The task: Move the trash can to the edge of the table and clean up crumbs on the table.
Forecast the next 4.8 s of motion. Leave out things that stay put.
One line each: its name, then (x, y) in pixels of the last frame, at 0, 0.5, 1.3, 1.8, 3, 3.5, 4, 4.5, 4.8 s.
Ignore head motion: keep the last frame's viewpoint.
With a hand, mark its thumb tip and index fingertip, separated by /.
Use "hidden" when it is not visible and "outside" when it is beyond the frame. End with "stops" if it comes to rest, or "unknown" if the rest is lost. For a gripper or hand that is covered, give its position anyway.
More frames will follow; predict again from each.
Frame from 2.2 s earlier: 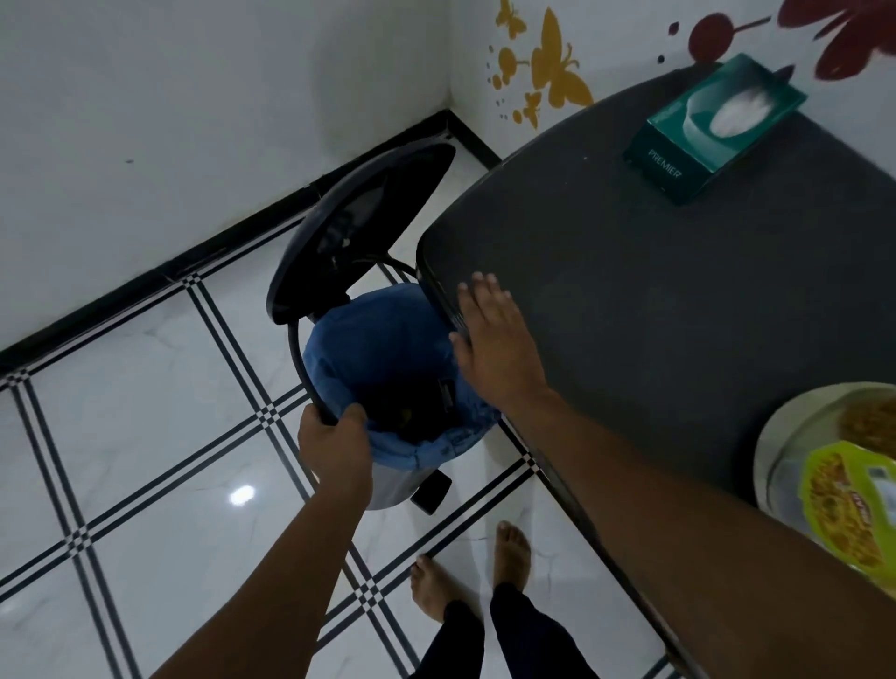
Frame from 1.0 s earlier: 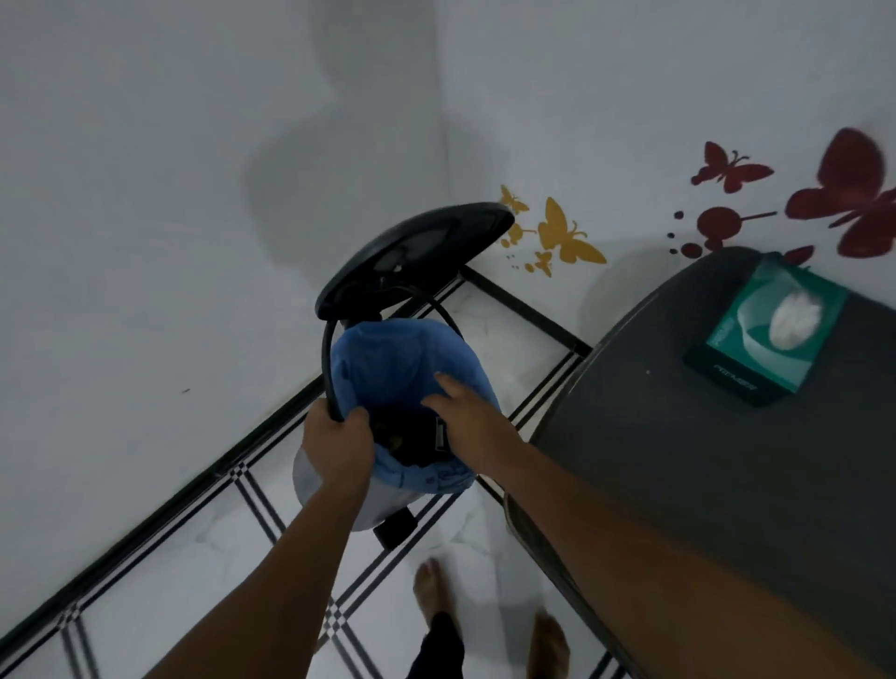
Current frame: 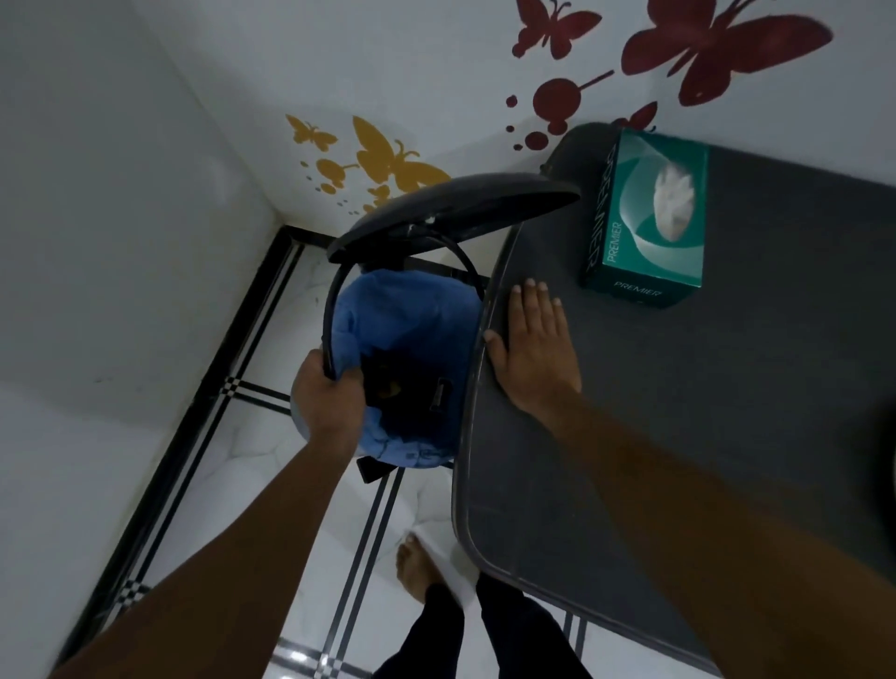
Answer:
pedal trash can with blue liner: (402, 370) (392, 379) (364, 460) outside hidden hidden outside outside outside
left hand: (351, 377)/(353, 366) (338, 389)/(338, 381) (296, 477)/(292, 476) outside unknown
right hand: (492, 326)/(521, 286) (368, 389)/(359, 366) (382, 444)/(375, 415) (401, 671)/(397, 602) unknown

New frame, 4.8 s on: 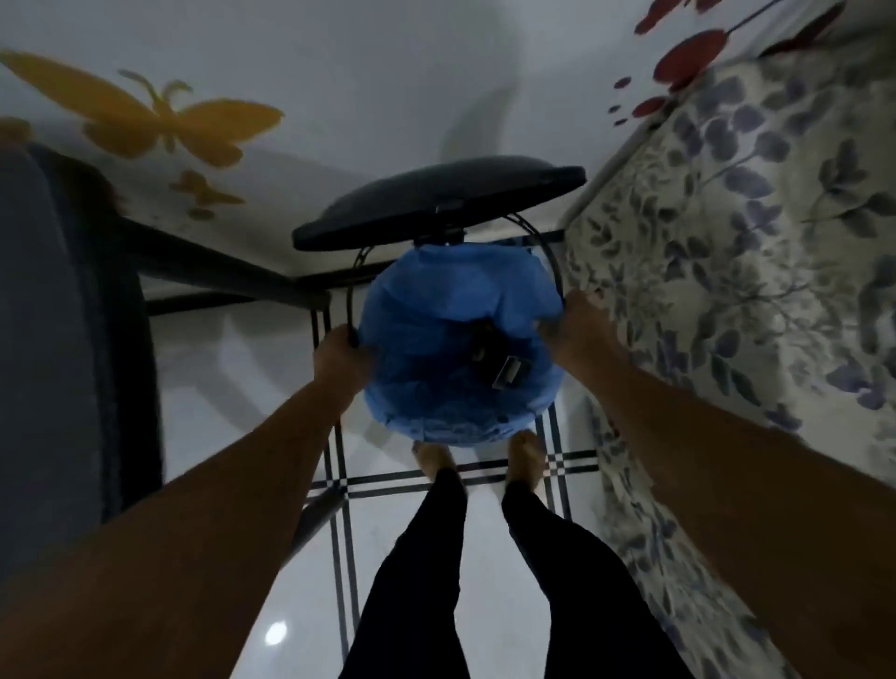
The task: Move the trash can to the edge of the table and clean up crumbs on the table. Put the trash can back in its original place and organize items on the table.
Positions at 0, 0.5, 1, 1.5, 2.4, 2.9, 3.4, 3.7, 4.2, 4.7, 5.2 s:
pedal trash can with blue liner: (459, 340) (457, 313) (453, 305) (440, 322) stops
left hand: (374, 348)/(363, 348) (397, 320)/(392, 318) (411, 296)/(375, 283) (280, 156)/(212, 92) unknown
right hand: (543, 318)/(566, 313) (518, 299)/(528, 299) (503, 298)/(519, 285) (432, 130)/(457, 88) unknown

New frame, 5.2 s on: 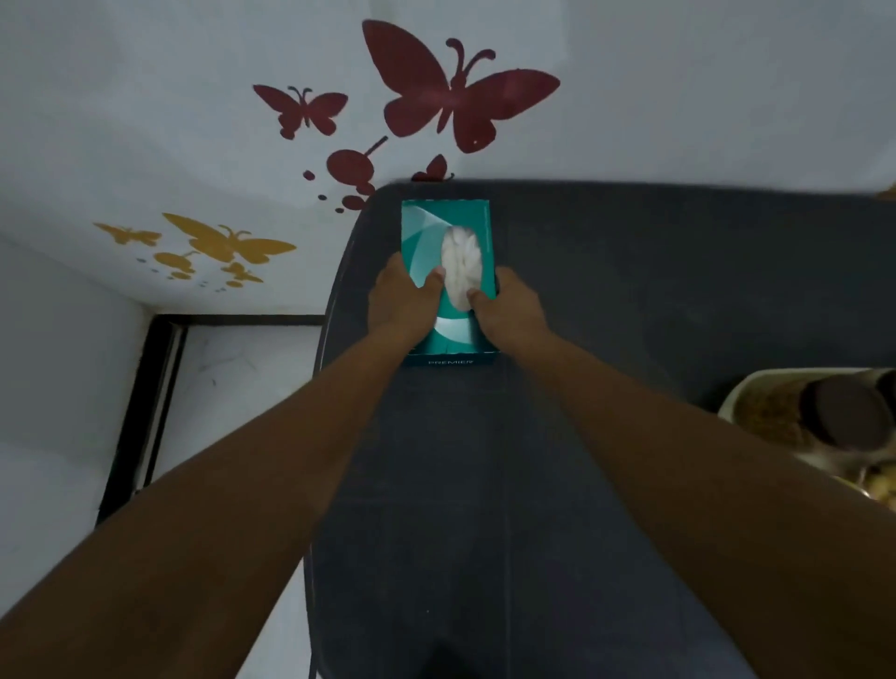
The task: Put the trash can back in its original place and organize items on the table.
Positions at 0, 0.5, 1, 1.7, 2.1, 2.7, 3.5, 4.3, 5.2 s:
teal tissue box: (448, 280) (571, 394) (632, 496) (650, 511) stops
serving tray with jars, snacks and cups: (826, 427) (826, 427) (826, 427) (826, 427) (826, 427) (868, 485) outside stops
left hand: (436, 265)/(415, 261) (565, 399)/(548, 368) (621, 510)/(601, 471) (664, 467)/(624, 405) (801, 440)/(779, 379) (749, 442)/(709, 419) outside outside (885, 538)/(831, 525)
right hand: (473, 288)/(484, 278) (611, 411)/(617, 406) (681, 518)/(681, 507) (793, 478)/(777, 450) outside outside outside outside (868, 538)/(848, 496)

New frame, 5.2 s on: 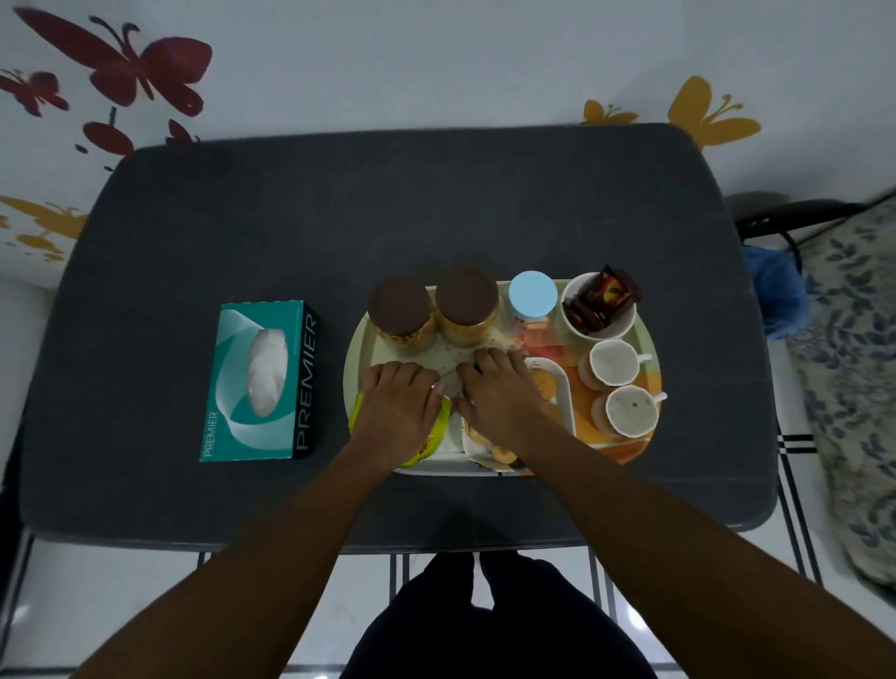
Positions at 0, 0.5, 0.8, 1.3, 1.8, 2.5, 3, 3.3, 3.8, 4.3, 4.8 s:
left hand: (434, 385)/(428, 387) (431, 385)/(431, 366) (444, 323)/(454, 303) outside unknown
right hand: (456, 395)/(468, 370) (463, 376)/(473, 362) (491, 316)/(503, 318) (755, 46)/outside unknown

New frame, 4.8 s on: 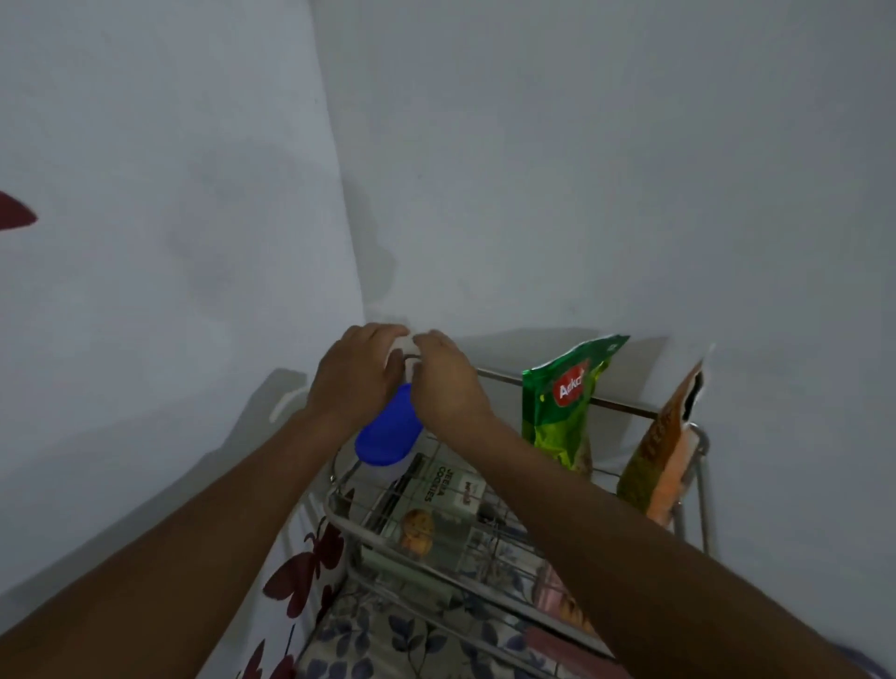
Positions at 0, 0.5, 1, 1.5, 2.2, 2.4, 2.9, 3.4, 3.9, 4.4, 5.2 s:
green snack pouch: (563, 406) (563, 406) (572, 428) (601, 435) (619, 445) (623, 451) (628, 455) (643, 462) (634, 454) stops
orange snack pouch: (664, 451) (664, 451) (665, 473) (681, 481) (709, 496) (715, 497) (733, 503) (738, 513) stops
left hand: (393, 353)/(400, 332) (595, 304)/(550, 308) (590, 346)/(581, 349) (615, 352)/(599, 357) (632, 348)/(612, 369) (639, 355)/(612, 379) (646, 342)/(619, 361) (679, 334)/(628, 373) (658, 345)/(619, 316) (544, 516)/(530, 480) (455, 642)/(451, 607)
right hand: (425, 376)/(417, 347) (624, 314)/(633, 302) (686, 361)/(708, 350) (690, 368)/(700, 353) (713, 387)/(713, 365) (703, 384)/(717, 360) (686, 377)/(726, 353) (684, 375)/(732, 349) (696, 379)/(728, 326) (603, 570)/(603, 532) outside/(534, 631)

